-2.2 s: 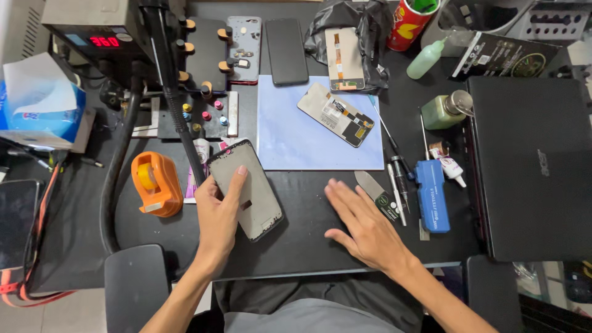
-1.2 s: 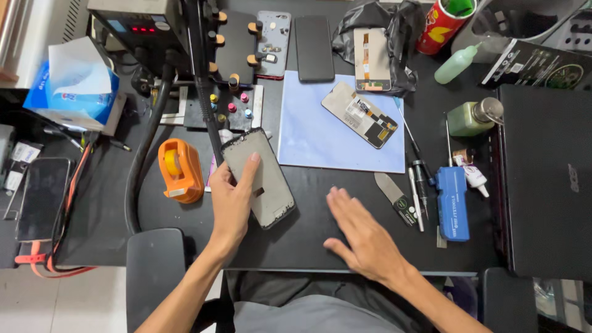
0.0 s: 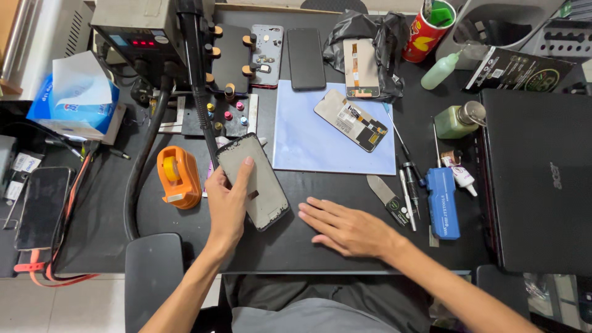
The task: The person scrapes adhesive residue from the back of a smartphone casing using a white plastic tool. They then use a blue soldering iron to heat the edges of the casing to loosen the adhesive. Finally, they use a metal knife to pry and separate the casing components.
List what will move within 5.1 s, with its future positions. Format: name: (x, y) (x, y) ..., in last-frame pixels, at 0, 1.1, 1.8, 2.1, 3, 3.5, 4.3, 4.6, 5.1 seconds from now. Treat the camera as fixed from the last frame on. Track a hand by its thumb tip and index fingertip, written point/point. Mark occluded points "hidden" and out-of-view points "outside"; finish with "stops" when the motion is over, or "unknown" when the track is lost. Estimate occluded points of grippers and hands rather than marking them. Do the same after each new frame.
gray smartphone casing with black rim: (253, 181) (257, 184) (257, 185) (259, 187) (260, 185) (259, 182) (284, 200) (385, 239) (478, 295)
left hand: (247, 159)/(254, 162) (252, 164)/(256, 168) (252, 165)/(256, 168) (257, 167)/(262, 170) (257, 164)/(261, 170) (256, 162)/(259, 169) (286, 178)/(289, 182) (399, 217)/(395, 223) (500, 278)/(492, 282)
right hand: (315, 241)/(304, 211) (331, 233)/(329, 204) (344, 235)/(324, 212) (343, 224)/(335, 210) (341, 230)/(335, 224) (357, 226)/(355, 225) (398, 222)/(419, 227) (522, 299)/(555, 320) outside

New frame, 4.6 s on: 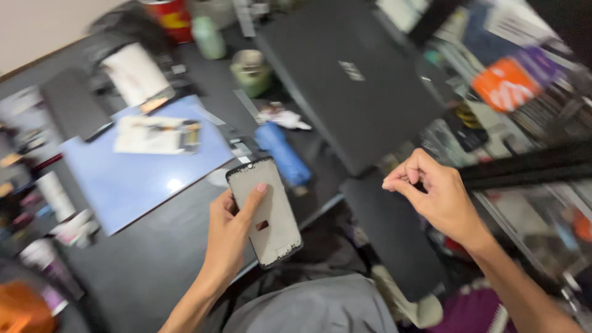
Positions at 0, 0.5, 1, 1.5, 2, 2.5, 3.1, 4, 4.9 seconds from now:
gray smartphone casing with black rim: (265, 213) (357, 203) (363, 210) (361, 254) (366, 264) (369, 265) (354, 264) (193, 174) (143, 177)
blue electric tool with thin metal rod: (282, 154) (282, 154) (282, 154) (282, 154) (282, 154) (282, 154) (282, 154) (282, 154) (297, 165)
left hand: (260, 187)/(267, 191) (363, 179)/(365, 184) (371, 184)/(374, 188) (371, 233)/(374, 239) (377, 249)/(379, 251) (373, 255)/(380, 253) (366, 257)/(368, 260) (196, 186)/(206, 160) (109, 198)/(163, 170)
right hand: (391, 182)/(416, 182) (455, 220)/(477, 215) (454, 194)/(453, 191) (412, 234)/(404, 209) (414, 238)/(416, 228) (414, 239)/(420, 231) (393, 233)/(393, 219) (269, 156)/(276, 141) (295, 142)/(275, 150)

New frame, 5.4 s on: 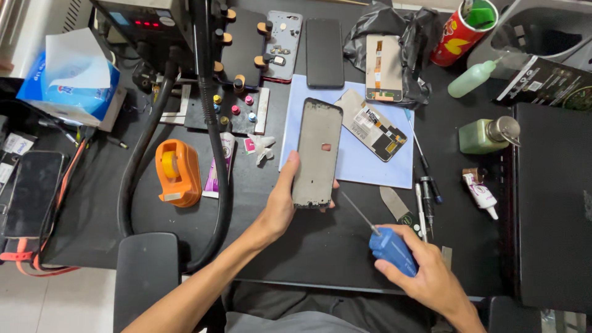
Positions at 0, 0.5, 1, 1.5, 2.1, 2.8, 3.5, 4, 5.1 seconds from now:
gray smartphone casing with black rim: (317, 154) (323, 155) (331, 161) (320, 156) (323, 161) (321, 159) (332, 169) stops
blue electric tool with thin metal rod: (394, 252) (393, 249) (388, 247) (390, 248) (387, 249) (384, 250) (387, 255) (385, 258) (383, 256)
left hand: (291, 153)/(332, 170) (301, 159)/(327, 170) (310, 165)/(333, 169) (295, 147)/(333, 161) (315, 181)/(330, 170) (311, 180)/(327, 168) (319, 183)/(340, 159) (315, 185)/(336, 152) (317, 186)/(335, 150)
right hand: (379, 267)/(382, 232) (378, 259)/(387, 227) (373, 256)/(384, 224) (373, 257)/(384, 226) unknown

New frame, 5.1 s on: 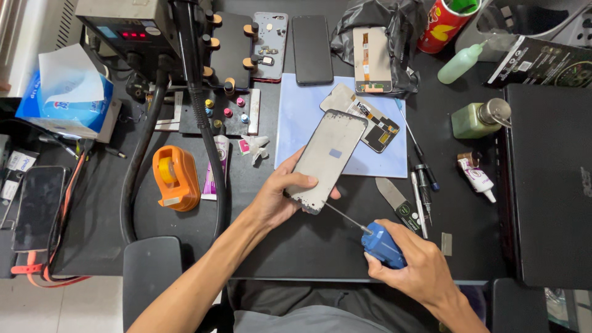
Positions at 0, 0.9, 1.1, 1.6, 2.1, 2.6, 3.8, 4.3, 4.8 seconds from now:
gray smartphone casing with black rim: (326, 161) (316, 147) (320, 147) (321, 146) (322, 148) (321, 147) (319, 147) stops
left hand: (313, 181)/(330, 145) (317, 172)/(311, 136) stops
right hand: (369, 257)/(379, 222) (378, 245)/(387, 217) (375, 246)/(386, 216) (375, 245)/(385, 217) (374, 247)/(383, 216) stops

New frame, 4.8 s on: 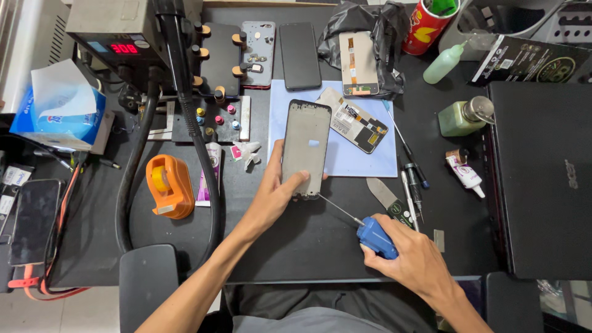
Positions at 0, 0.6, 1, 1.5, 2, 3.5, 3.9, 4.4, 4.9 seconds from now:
gray smartphone casing with black rim: (306, 149) (309, 151) (309, 151) (330, 183) (336, 191) (329, 219) (332, 218) (332, 219) (326, 185)
blue electric tool with thin metal rod: (377, 239) (379, 237) (378, 238) (427, 227) (418, 230) (443, 217) (449, 225) stops
left hand: (307, 174)/(303, 144) (309, 176)/(307, 143) (309, 175)/(307, 142) (312, 208)/(333, 164) (314, 218)/(340, 177) (315, 197)/(312, 182) (321, 195)/(319, 177) (285, 157)/(286, 156) (317, 174)/(321, 163)
right hand: (366, 248)/(375, 217) (366, 247)/(376, 216) (366, 248)/(375, 218) (421, 215)/(419, 197) (408, 221)/(408, 202) (417, 203)/(449, 174) (385, 224)/(388, 218) (342, 244)/(347, 196) (339, 218)/(358, 187)

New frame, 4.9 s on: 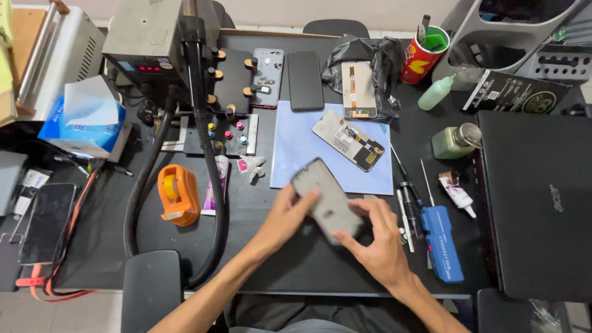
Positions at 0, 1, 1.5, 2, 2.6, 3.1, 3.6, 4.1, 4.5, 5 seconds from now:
gray smartphone casing with black rim: (326, 201) (255, 170) (254, 170) (256, 171) (258, 170) (246, 164) (242, 162) (232, 156) stops
left hand: (317, 190)/(322, 180) (244, 152)/(242, 138) (243, 152)/(243, 138) (247, 153)/(245, 139) (248, 152)/(247, 139) (234, 146)/(232, 132) (228, 144)/(225, 128) (219, 142)/(213, 127) stops
right hand: (337, 233)/(355, 204) (306, 231)/(312, 197) (304, 221)/(307, 192) (309, 210)/(314, 200) (305, 217)/(309, 199) (298, 241)/(298, 204) (291, 249)/(288, 209) (275, 263)/(268, 210) (259, 236)/(276, 195) (249, 262)/(253, 208)

